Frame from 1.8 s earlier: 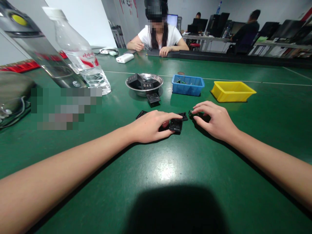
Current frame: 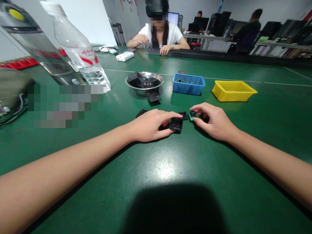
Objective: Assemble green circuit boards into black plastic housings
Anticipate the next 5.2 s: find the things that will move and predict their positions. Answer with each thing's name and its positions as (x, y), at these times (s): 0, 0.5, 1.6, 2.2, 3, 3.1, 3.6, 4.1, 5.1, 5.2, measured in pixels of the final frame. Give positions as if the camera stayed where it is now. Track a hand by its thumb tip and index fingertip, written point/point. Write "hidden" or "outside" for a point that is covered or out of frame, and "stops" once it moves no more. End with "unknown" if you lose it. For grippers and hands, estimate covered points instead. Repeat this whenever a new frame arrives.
right hand: (194, 119)/(189, 113) (194, 118)/(190, 112) (194, 118)/(194, 118) (196, 117)/(195, 116) (195, 120)/(192, 121) (195, 119)/(194, 122) (192, 120)/(191, 118) (193, 118)/(191, 118) (195, 116)/(195, 119) (196, 116)/(196, 119)

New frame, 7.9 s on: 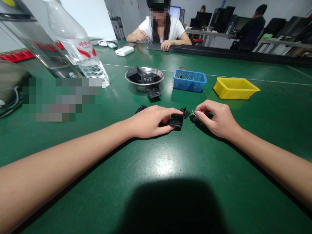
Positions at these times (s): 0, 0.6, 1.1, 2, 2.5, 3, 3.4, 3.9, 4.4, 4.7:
small green circuit board: (194, 116) (194, 112) (194, 111) (195, 113) (196, 114) (196, 114) (195, 114) (194, 113) (197, 110) (198, 111)
right hand: (196, 113)/(197, 116) (198, 112)/(196, 114) (198, 112)/(195, 114) (200, 114)/(197, 110) (200, 118)/(192, 110) (198, 111)/(194, 110) (194, 113)/(193, 112) (192, 118)/(192, 111) (195, 116)/(195, 105) (195, 115)/(192, 111)

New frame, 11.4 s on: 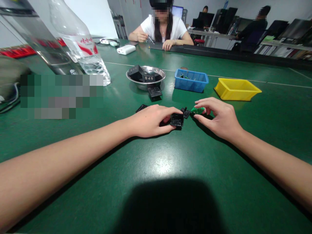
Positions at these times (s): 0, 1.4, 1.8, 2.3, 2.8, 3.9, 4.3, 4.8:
small green circuit board: (197, 110) (202, 107) (203, 107) (200, 110) (198, 113) (197, 112) (198, 112) (204, 110)
right hand: (196, 115)/(194, 110) (197, 113)/(196, 104) (198, 114)/(197, 104) (198, 113)/(197, 106) (192, 118)/(193, 108) (193, 116)/(190, 109) (195, 115)/(198, 113) (197, 112)/(193, 106)

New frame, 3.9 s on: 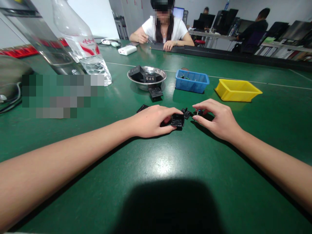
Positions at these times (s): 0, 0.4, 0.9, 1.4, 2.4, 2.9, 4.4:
small green circuit board: (198, 113) (199, 112) (205, 110) (201, 112) (199, 111) (200, 107) (199, 112)
right hand: (194, 117)/(191, 110) (196, 116)/(199, 113) (198, 113)/(194, 107) (201, 111)/(200, 112) (197, 115)/(206, 122) (200, 111)/(199, 120) (195, 116)/(203, 116)

